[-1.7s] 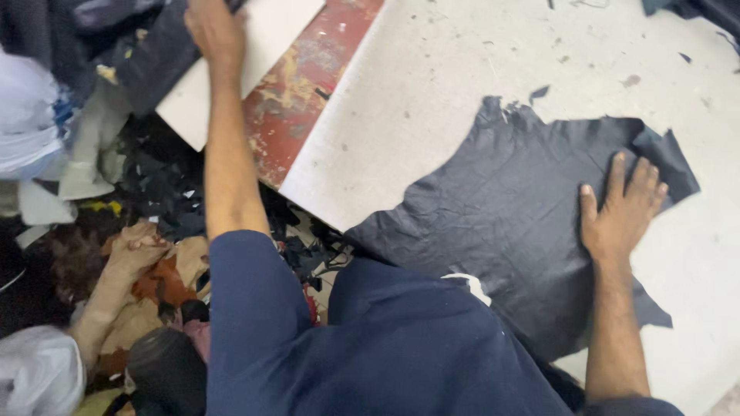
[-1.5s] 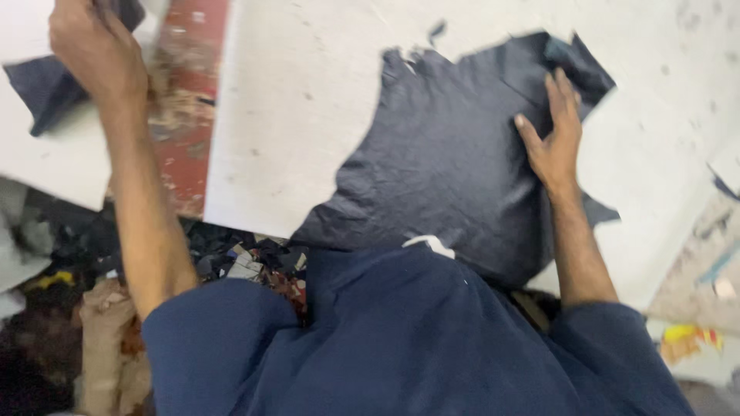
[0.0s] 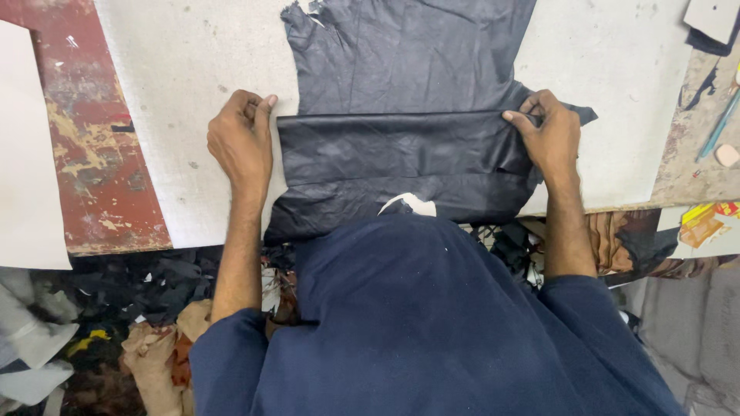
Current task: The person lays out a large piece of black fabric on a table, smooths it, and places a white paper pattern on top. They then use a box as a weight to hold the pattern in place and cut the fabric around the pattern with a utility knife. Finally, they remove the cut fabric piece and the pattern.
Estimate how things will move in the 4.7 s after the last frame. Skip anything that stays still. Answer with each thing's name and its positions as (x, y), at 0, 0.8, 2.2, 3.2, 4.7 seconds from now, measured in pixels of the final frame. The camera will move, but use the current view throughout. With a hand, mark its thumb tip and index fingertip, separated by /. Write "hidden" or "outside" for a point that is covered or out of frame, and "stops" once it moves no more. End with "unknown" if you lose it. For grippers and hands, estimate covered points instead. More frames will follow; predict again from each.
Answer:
long folded black leather strip: (399, 150) outside outside stops
black leather hide with blue-grey underside: (410, 75) (410, 75) (444, 168) (493, 113) (511, 193)
folded black leather hide: hidden hidden hidden outside (475, 82)
left hand: (275, 96)/(260, 105) (218, 117)/(197, 101) (393, 232)/(398, 207) (498, 159)/(478, 117) (386, 100)/(374, 94)
right hand: (507, 114)/(527, 113) (458, 11)/outside (609, 219)/(585, 177) outside (631, 27)/outside

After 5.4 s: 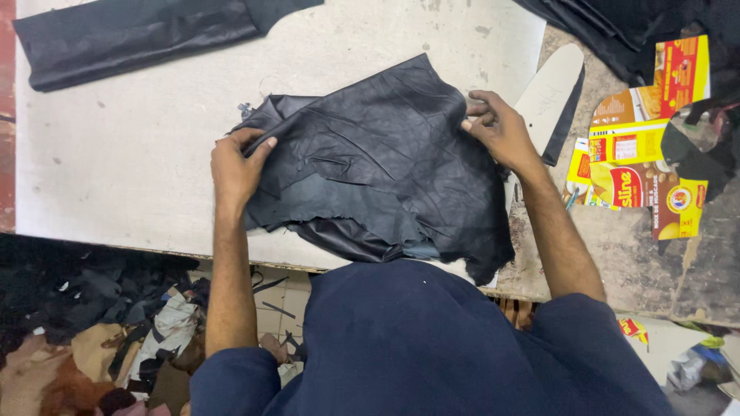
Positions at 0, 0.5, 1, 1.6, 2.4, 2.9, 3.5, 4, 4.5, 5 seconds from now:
black leather hide with blue-grey underside: (341, 240) (341, 240) (352, 190) (378, 185) (473, 168) (594, 147) stops
folded black leather hide: (376, 162) (316, 28) (267, 27) (208, 25) stops
wide black leather hide: hidden hidden hidden hidden outside outside outside (366, 280) (353, 195) (350, 200)
left hand: (271, 142)/(264, 137) (160, 50)/(145, 55) unknown

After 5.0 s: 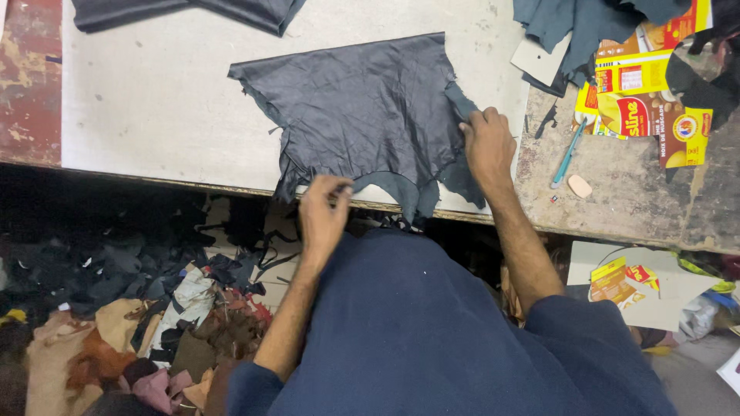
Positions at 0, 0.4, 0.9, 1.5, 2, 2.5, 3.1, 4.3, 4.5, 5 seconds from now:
wide black leather hide: (364, 116) (364, 121) (331, 182) (351, 9) (346, 89) (336, 86) (337, 73) (337, 79) stops
left hand: (347, 192)/(348, 184) (380, 163)/(418, 156) (231, 195)/(215, 154) (207, 2)/outside (231, 133)/(208, 133) (243, 162)/(221, 143) (245, 172)/(222, 140) (205, 56)/(187, 41) (216, 61)/(197, 57) (197, 56)/(188, 61)
right hand: (461, 127)/(471, 120) (443, 120)/(427, 119) (485, 151)/(462, 146) (540, 108)/(588, 95) (467, 203)/(479, 177) (423, 133)/(430, 101) (276, 118)/(307, 64) (504, 159)/(544, 151) (522, 167)/(558, 163) (526, 172)/(559, 172)

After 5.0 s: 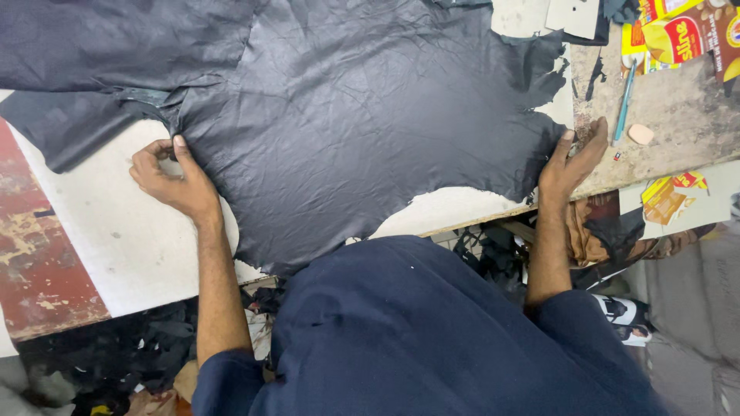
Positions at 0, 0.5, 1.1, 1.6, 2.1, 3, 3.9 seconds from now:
folded black leather hide: (133, 40) (133, 40) (133, 40) outside outside hidden hidden
wide black leather hide: (364, 121) (357, 121) (345, 112) (292, 124) (286, 118) (373, 118) (393, 119)
left hand: (180, 139)/(172, 147) (186, 139)/(177, 145) (296, 151)/(291, 143) (269, 146)/(262, 136) (207, 141)/(199, 135) (191, 125)/(167, 104) (162, 120)/(160, 114)
right hand: (570, 132)/(604, 119) (568, 129)/(603, 118) (254, 87)/(233, 70) unknown

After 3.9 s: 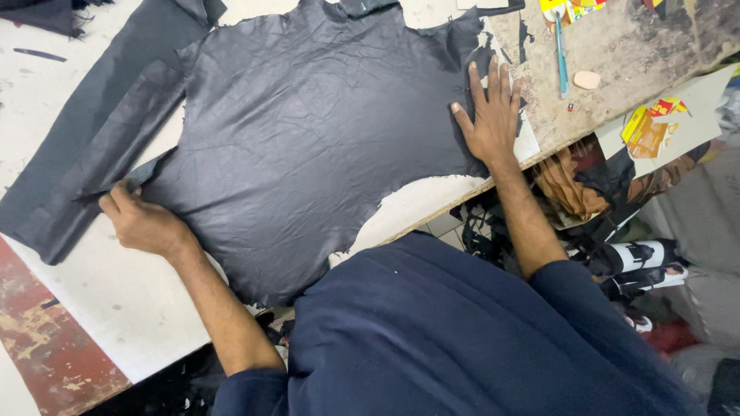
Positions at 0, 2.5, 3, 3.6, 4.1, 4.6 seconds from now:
wide black leather hide: (318, 133) (416, 109) stops
ragged black leather hide with grey underside: hidden outside (289, 154) (295, 162) (360, 317) (305, 139)
left hand: (132, 190)/(129, 185) (304, 213)/(276, 219) (310, 235)/(305, 236) (310, 252)/(305, 255) outside (255, 224)/(201, 229)
right hand: (452, 105)/(475, 67) outside (395, 176)/(372, 164) (325, 142)/(313, 146) (426, 211)/(404, 197) (430, 6)/outside

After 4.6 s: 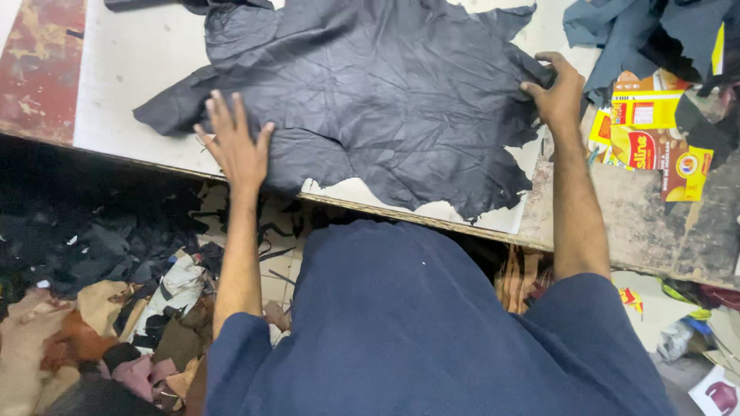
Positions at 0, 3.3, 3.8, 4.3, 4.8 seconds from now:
long wrinkled black leather hide: hidden (737, 262) outside outside (377, 81)
left hand: (274, 126)/(234, 93) (541, 166)/(562, 158) (527, 139)/(545, 111) outside (177, 98)/(174, 41)
right hand: (522, 87)/(540, 57) outside outside outside (477, 169)/(482, 150)

